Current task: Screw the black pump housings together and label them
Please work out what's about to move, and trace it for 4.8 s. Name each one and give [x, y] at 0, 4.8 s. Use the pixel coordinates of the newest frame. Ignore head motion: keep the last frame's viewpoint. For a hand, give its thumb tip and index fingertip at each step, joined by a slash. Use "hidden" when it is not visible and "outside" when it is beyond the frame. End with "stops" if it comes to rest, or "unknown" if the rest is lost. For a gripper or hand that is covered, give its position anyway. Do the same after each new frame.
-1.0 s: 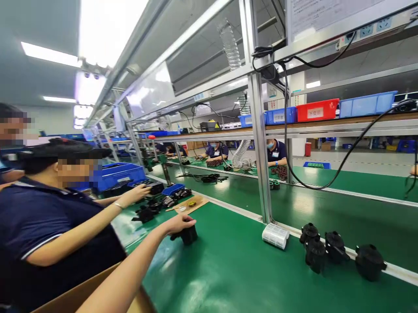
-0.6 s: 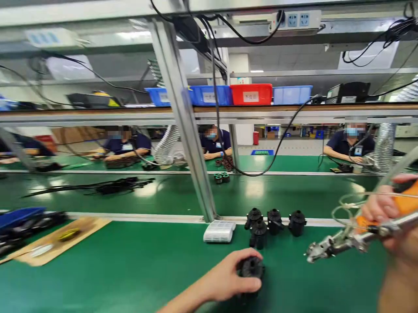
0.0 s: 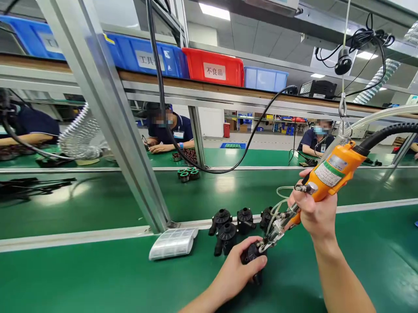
orange electric screwdriver: [323, 181] [369, 206]
black pump housing: [253, 259] [255, 243]
left hand: [265, 258]/[263, 241] outside/[237, 282]
right hand: [291, 191]/[303, 178] [355, 204]/[354, 184]

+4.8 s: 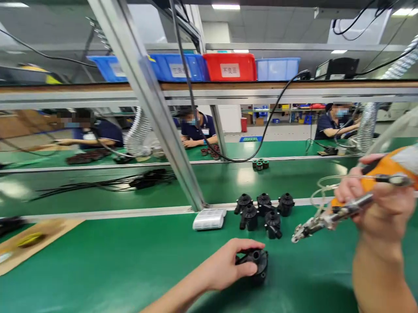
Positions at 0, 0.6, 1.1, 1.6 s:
orange electric screwdriver: [376, 183] [333, 171] [303, 177] hidden
black pump housing: [255, 264] [273, 249] [271, 252] [274, 253]
left hand: [254, 272]/[259, 249] [279, 256]/[280, 238] [280, 255]/[281, 242] [284, 274]/[280, 241]
right hand: [359, 180]/[364, 164] [296, 187]/[310, 169] [271, 196]/[287, 183] unknown

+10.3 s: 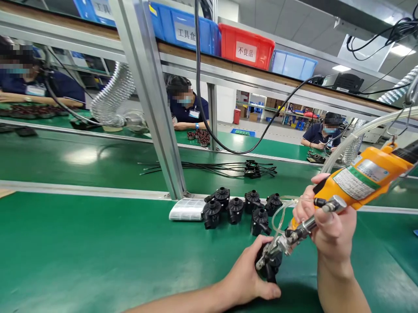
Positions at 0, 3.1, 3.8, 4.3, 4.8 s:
orange electric screwdriver: hidden hidden hidden [385, 197] [361, 188]
black pump housing: [269, 261] [239, 223] stops
black pump housing: hidden hidden [65, 284] [265, 259] [269, 256]
left hand: [282, 304]/[277, 242] outside [69, 285]/[84, 258] [269, 263]/[270, 242] [274, 258]/[273, 242]

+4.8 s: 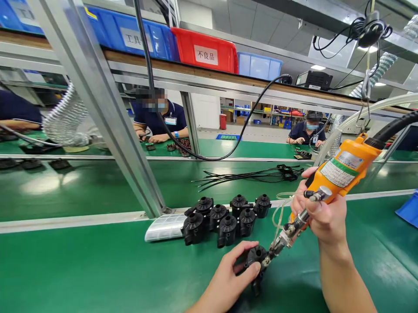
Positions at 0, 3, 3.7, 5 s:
orange electric screwdriver: [329, 183] [278, 197] [379, 208] hidden
black pump housing: [257, 263] [263, 269] [263, 245] [262, 223]
left hand: [262, 265]/[261, 247] [271, 304]/[269, 241] [266, 279]/[255, 266] unknown
right hand: [299, 200]/[306, 177] [237, 225]/[262, 198] [414, 196]/[406, 179] unknown

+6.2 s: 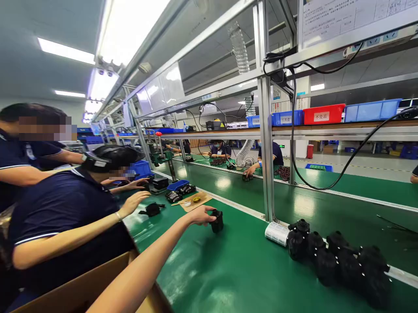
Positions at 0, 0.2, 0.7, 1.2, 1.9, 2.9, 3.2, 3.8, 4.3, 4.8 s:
orange electric screwdriver: hidden hidden outside outside outside outside outside [405, 234] outside outside
black pump housing: [216, 221] [244, 237] [360, 303] [365, 305] [364, 305] outside outside outside outside [359, 307]
left hand: [221, 214]/[218, 213] [244, 241]/[246, 232] outside/[368, 288] [374, 312]/[367, 288] [372, 310]/[369, 291] outside/[381, 309] outside/[382, 306] outside outside/[380, 307] outside/[360, 289]

